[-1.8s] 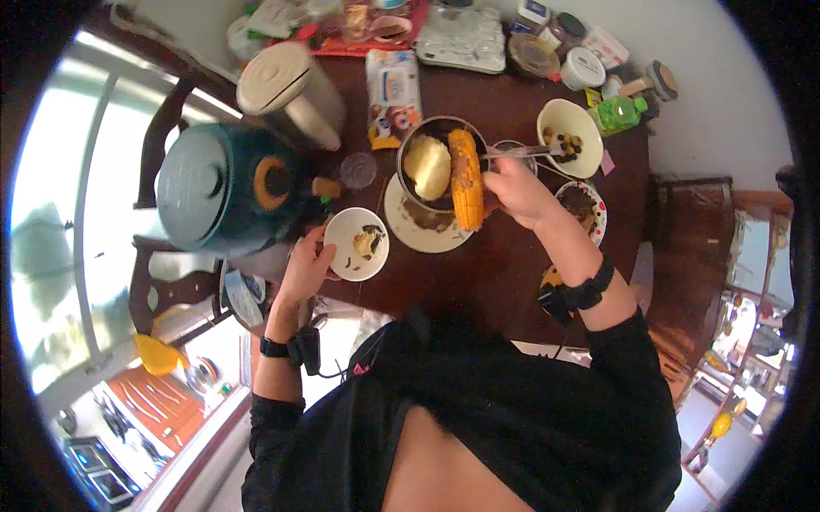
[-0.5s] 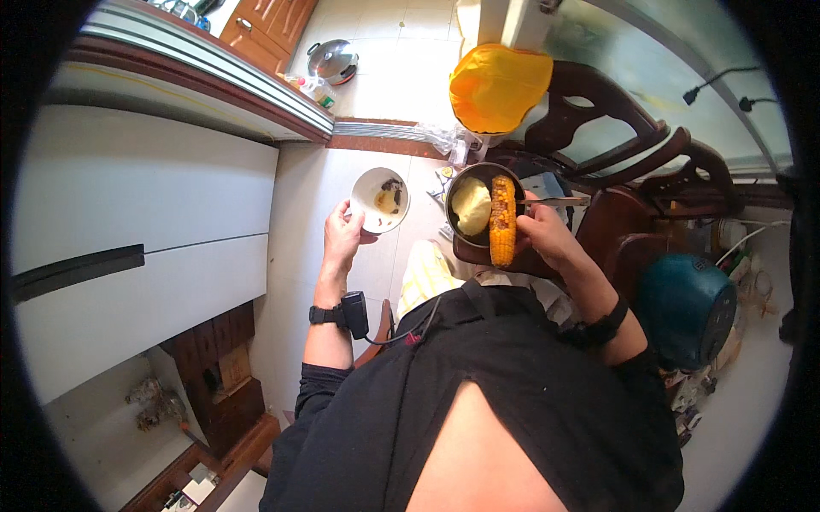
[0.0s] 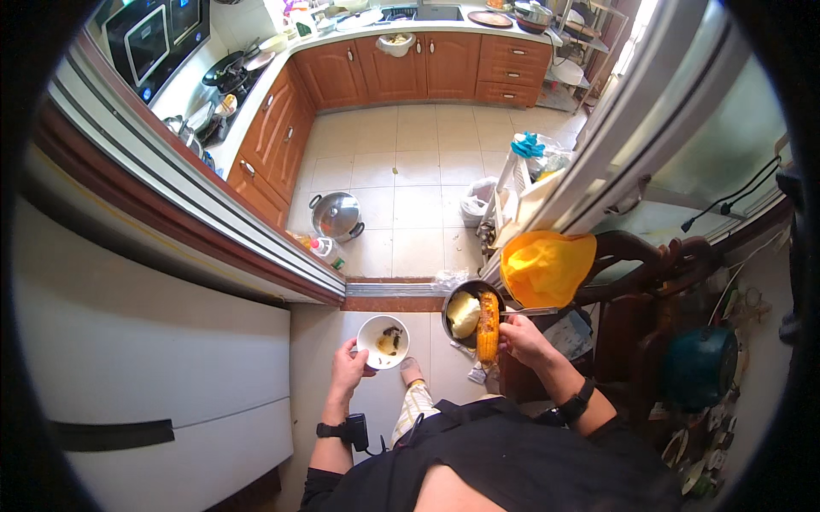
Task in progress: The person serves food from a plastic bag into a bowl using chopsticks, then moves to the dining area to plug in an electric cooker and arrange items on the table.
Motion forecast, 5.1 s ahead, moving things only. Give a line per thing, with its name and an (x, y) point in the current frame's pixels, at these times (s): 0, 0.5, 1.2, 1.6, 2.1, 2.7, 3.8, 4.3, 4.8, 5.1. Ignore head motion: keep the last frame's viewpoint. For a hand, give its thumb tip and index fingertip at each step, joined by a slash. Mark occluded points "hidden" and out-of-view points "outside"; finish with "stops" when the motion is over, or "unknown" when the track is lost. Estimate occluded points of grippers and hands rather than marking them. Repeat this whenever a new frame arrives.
small bowl with food scraps: (383, 342) (336, 237) (340, 115) (344, 65) (381, 33) (398, 31) (382, 3) hidden hidden hidden
small steel bowl: (473, 315) (401, 189) (410, 66) (411, 38) (416, 6) outside (330, 12) (285, 34) (247, 64) (234, 80)
metal spoon: (509, 314) (470, 208) (455, 82) (443, 48) (441, 13) outside (348, 16) (296, 35) (255, 68) (245, 81)
corn cob: (487, 326) (448, 229) (446, 112) (441, 75) (439, 35) (430, 19) (342, 30) (295, 46) (240, 73) (204, 91)
pale steamed bun: (463, 314) (427, 212) (433, 104) (433, 70) (430, 34) (424, 18) hidden hidden (249, 67) (215, 85)
left hand: (367, 351)/(365, 340) (318, 243)/(321, 241) (326, 124)/(328, 126) (334, 72)/(334, 75) (373, 39)/(372, 41) (392, 35)/(389, 39) (348, 31)/(334, 24) (303, 47)/(286, 49) (247, 66)/(239, 75) (212, 83)/(200, 95)
right hand: (492, 325)/(481, 320) (452, 224)/(445, 226) (448, 108)/(446, 109) (442, 72)/(441, 74) (440, 33)/(441, 34) (432, 15)/(436, 19) (345, 31)/(342, 35) (300, 51)/(294, 57) (264, 80)/(262, 88) (252, 93)/(252, 97)

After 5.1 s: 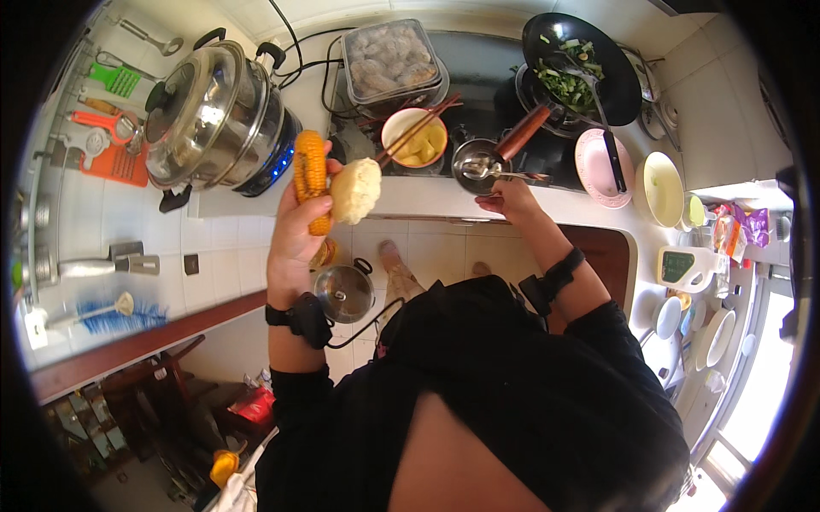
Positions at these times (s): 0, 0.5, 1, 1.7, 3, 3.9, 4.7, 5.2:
small steel bowl: (480, 166) (490, 146) stops
corn cob: (311, 179) (191, 152) (135, 206) (138, 197) hidden hidden hidden hidden
pale steamed bun: (355, 189) (225, 152) (158, 192) (158, 198) hidden hidden hidden hidden
domed steel steamer lid: (187, 115) (187, 115) (187, 115) (216, 69) (203, 101) (202, 103) (206, 89) (206, 89)
left hand: (328, 201)/(326, 148) (201, 174)/(202, 119) (149, 206)/(139, 187) (152, 214)/(139, 186) (190, 277)/(175, 255) (217, 275)/(209, 251) (263, 227)/(264, 205) (389, 221)/(401, 199)
right hand: (492, 187)/(485, 187) (504, 193)/(498, 198) (245, 53)/(244, 44) (190, 63)/(183, 49) (165, 107)/(164, 78) (167, 122)/(167, 90) (288, 225)/(287, 206) (483, 165)/(491, 178)

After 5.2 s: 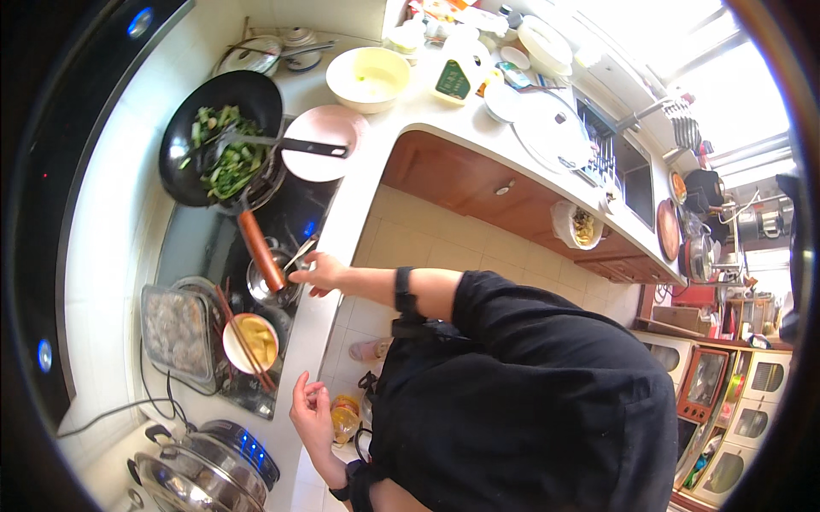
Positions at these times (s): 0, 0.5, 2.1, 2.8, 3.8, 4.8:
small steel bowl: (270, 278) (280, 286) (601, 204) (612, 193) stops
clean white bowl: (501, 102) (501, 102) (504, 112) (505, 200) (673, 201) (676, 219)
left hand: (323, 391)/(305, 373) (344, 379)/(326, 362) (477, 140)/(470, 137) (437, 221)/(436, 213) (666, 188)/(653, 184) (654, 231)/(647, 240)
right hand: (291, 278)/(307, 264) (300, 288)/(297, 279) (607, 205)/(602, 211) (616, 219)/(609, 217) (656, 333)/(653, 331) (689, 281)/(686, 280)

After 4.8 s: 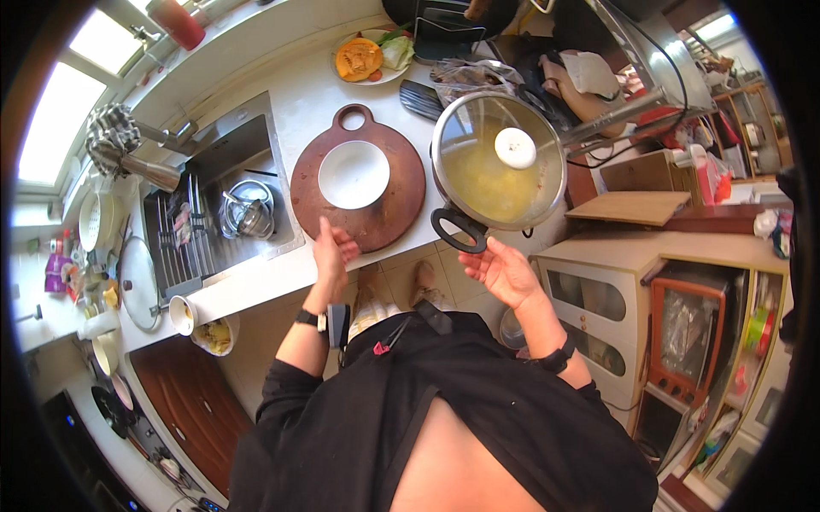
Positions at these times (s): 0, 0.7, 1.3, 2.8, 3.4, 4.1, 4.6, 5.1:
clean white bowl: (354, 174) (354, 174) (354, 174) (354, 174) (354, 174) (354, 174) (354, 174) (298, 178)
pair of brown wooden chopsticks: (126, 242) (126, 242) (126, 242) (125, 227) (147, 325) (363, 441) (610, 292) (553, 119)
left hand: (325, 216)/(344, 226) (345, 219)/(365, 232) (264, 257)/(277, 255) (119, 250)/(121, 246) (129, 300)/(135, 294) (338, 460)/(342, 455) (291, 168)/(299, 185) (294, 205)/(296, 200)
right hand: (493, 239)/(479, 243) (460, 228)/(455, 230) (421, 163)/(402, 173) (230, 296)/(232, 290) (166, 302)/(168, 296) (406, 454)/(395, 427) (646, 334)/(630, 314) (558, 111)/(552, 110)

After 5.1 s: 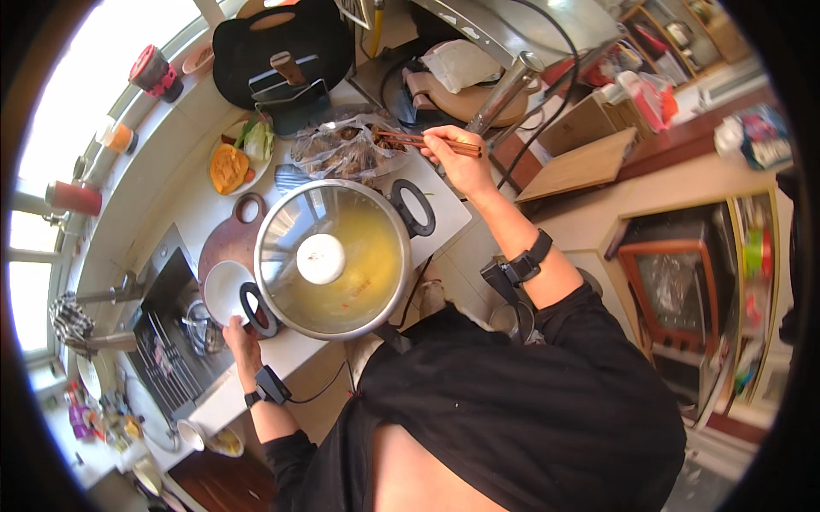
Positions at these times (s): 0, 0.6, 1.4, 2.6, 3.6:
clean white bowl: (229, 293) (369, 392) (445, 292) (452, 264) (443, 262)
pair of brown wooden chopsticks: (429, 142) (437, 171) (412, 119) (397, 130) (419, 151)
left hand: (238, 317)/(239, 309) (360, 414)/(355, 401) (429, 308)/(411, 298) (432, 275)/(419, 267) (421, 274)/(414, 268)
right hand: (426, 135)/(422, 135) (439, 165)/(433, 169) (410, 114)/(404, 107) (416, 110)/(400, 117) (417, 140)/(406, 145)

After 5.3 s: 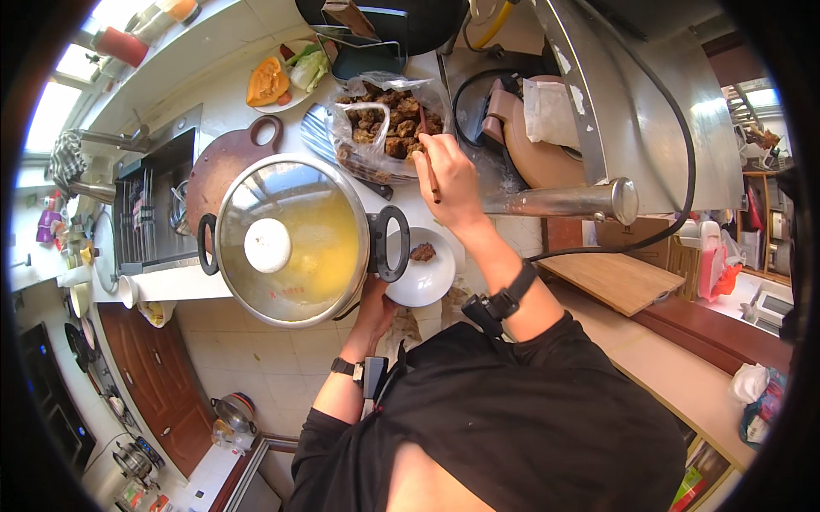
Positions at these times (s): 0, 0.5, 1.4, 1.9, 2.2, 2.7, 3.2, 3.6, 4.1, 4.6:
clean white bowl: (416, 266) (410, 267) (413, 282) (414, 280) (412, 283) (406, 288) (409, 286) (421, 255) (424, 245) (421, 275)
pair of brown wooden chopsticks: (428, 154) (428, 165) (359, 129) (458, 135) (423, 145) (382, 125) (391, 114) (457, 217) (504, 244) (423, 197)
clear plastic bag of fried meat: (388, 125) (379, 124) (378, 122) (373, 122) (373, 119) (376, 116) (375, 118) (383, 127) stops
dark fried meat piece: (422, 252) (416, 252) (418, 264) (415, 265) (413, 267) (408, 273) (410, 271) (427, 238) (421, 220) (421, 249)
golden fried meat piece: hidden hidden hidden hidden hidden hidden hidden (376, 171) (425, 230) (424, 260)
left hand: (388, 271)/(390, 257) (378, 274)/(386, 263) (386, 285)/(387, 274) (382, 284)/(389, 278) (381, 287)/(385, 278) (377, 290)/(382, 282) (379, 289)/(385, 282) (385, 264)/(396, 257) (387, 251)/(404, 244) (392, 276)/(396, 264)
right hand: (418, 154)/(422, 138) (422, 165)/(422, 149) (343, 118)/(341, 110) (452, 127)/(447, 118) (422, 139)/(420, 130) (376, 119)/(370, 112) (390, 105)/(384, 105) (480, 211)/(471, 204) (508, 239)/(500, 231) (408, 189)/(402, 180)

